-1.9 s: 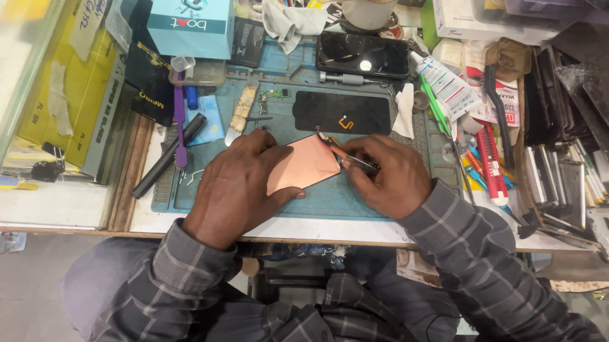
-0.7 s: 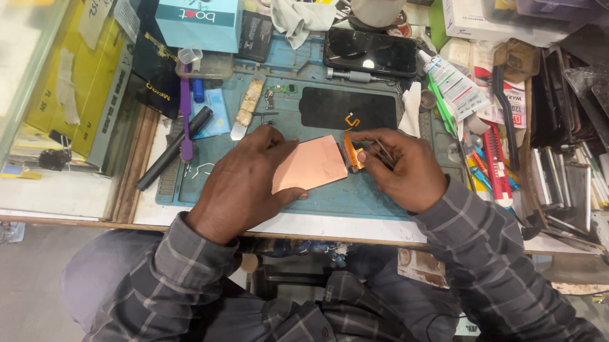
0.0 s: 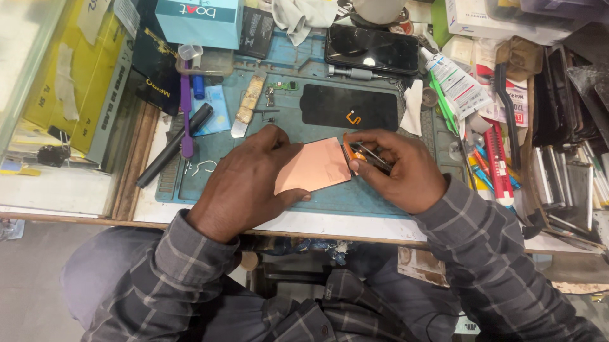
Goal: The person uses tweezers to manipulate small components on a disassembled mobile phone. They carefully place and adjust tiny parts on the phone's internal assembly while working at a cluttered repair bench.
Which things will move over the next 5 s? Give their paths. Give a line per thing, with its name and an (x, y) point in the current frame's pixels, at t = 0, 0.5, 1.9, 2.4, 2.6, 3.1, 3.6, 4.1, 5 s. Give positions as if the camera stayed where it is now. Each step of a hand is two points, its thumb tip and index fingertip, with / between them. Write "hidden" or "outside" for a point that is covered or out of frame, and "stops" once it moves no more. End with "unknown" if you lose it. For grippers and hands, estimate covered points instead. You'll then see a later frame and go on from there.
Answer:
copper-backed phone display with orange flex cable: (306, 167) (306, 168) (306, 169) (305, 170) (305, 171) (305, 171) (303, 172) (303, 172) (314, 177)
metal tweezers: (374, 157) (371, 159) (370, 170) (370, 171) (369, 176) (372, 175) (366, 173) (363, 172) (358, 169)
left hand: (305, 200)/(299, 147) (307, 200)/(299, 142) (309, 204)/(300, 147) (307, 204)/(298, 148) (307, 204)/(298, 149) (306, 203)/(297, 149) (307, 205)/(298, 149) (308, 205)/(297, 150) (327, 209)/(325, 161)
right hand: (357, 167)/(350, 138) (352, 172)/(349, 138) (352, 181)/(349, 133) (353, 184)/(348, 131) (354, 185)/(348, 131) (354, 186)/(347, 135) (353, 181)/(346, 149) (352, 180)/(345, 162) (349, 176)/(344, 160)

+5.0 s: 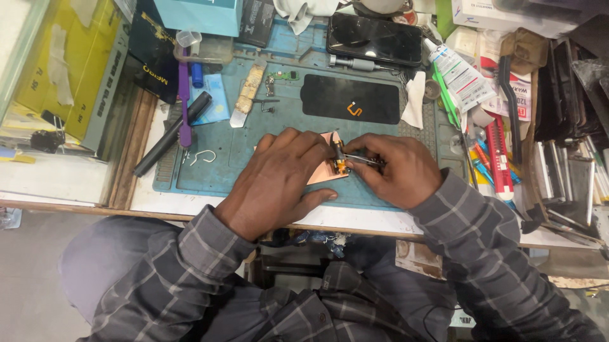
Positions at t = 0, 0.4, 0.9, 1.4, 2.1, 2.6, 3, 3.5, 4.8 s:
copper-backed phone display with orange flex cable: (319, 167) (318, 168) (318, 169) (320, 168) (323, 167) (321, 168) (317, 166) (319, 169) (320, 182)
left hand: (330, 200)/(330, 151) (331, 199)/(329, 152) (331, 197)/(330, 151) (329, 193)/(330, 160) (327, 193)/(326, 160) (334, 203)/(330, 148) (331, 192)/(329, 152) (334, 197)/(330, 131) (342, 216)/(329, 149)
right hand: (353, 167)/(348, 150) (351, 167)/(347, 153) (350, 167)/(345, 150) (350, 167)/(346, 151) (350, 169)/(339, 146) (350, 171)/(346, 152) (351, 168)/(354, 150) (349, 172)/(351, 150) (360, 169)/(357, 164)

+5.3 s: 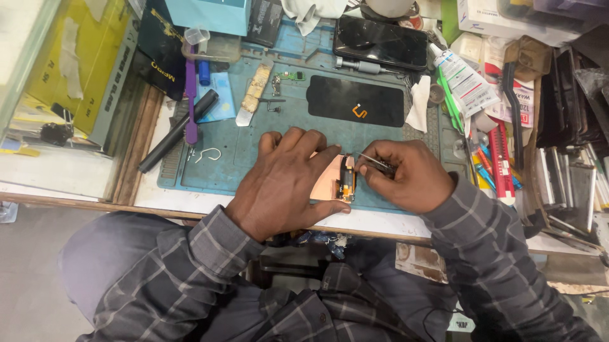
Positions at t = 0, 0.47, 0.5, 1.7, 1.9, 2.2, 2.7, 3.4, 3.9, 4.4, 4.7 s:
copper-backed phone display with orange flex cable: (324, 181) (325, 181) (325, 181) (341, 149) (341, 150) (339, 149) (337, 153) (330, 152) (328, 157) (329, 156) (332, 153)
metal tweezers: (377, 164) (373, 164) (372, 164) (401, 149) (405, 149) (410, 147) (410, 143) (387, 138) (386, 139) (386, 137) (394, 116)
left hand: (346, 216)/(334, 150) (346, 217)/(335, 153) (347, 217)/(335, 153) (335, 162)/(346, 119) (335, 163)/(344, 119) (336, 162)/(341, 117) (354, 191)/(343, 118) (336, 179)/(335, 115) (335, 180)/(337, 129) (346, 189)/(341, 133) (360, 200)/(352, 126)
right hand: (365, 171)/(363, 168) (363, 171)/(359, 164) (363, 172)/(359, 165) (371, 152)/(371, 139) (374, 151)/(372, 141) (378, 149)/(375, 144) (379, 146)/(374, 140) (379, 143)/(374, 124) (381, 145)/(376, 127) (383, 144)/(376, 119) (395, 131)/(399, 105)

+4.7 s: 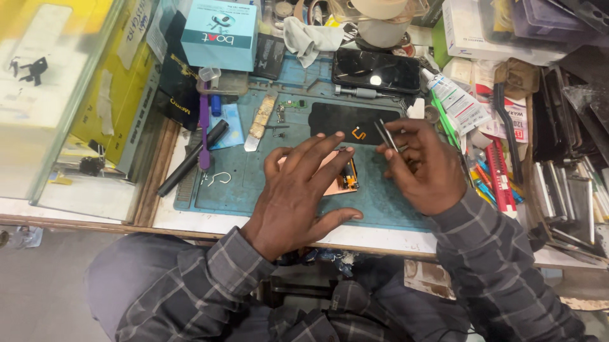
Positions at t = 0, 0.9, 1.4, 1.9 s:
copper-backed phone display with orange flex cable: (330, 175) (313, 166) stops
metal tweezers: (386, 139) (386, 163) (383, 156) (376, 154)
left hand: (358, 218)/(347, 150) (355, 238)/(356, 186) (363, 245)/(353, 182) (366, 242)/(352, 179)
right hand: (388, 153)/(391, 129) (407, 150)/(401, 137) (398, 154)/(425, 138) (388, 157)/(387, 145)

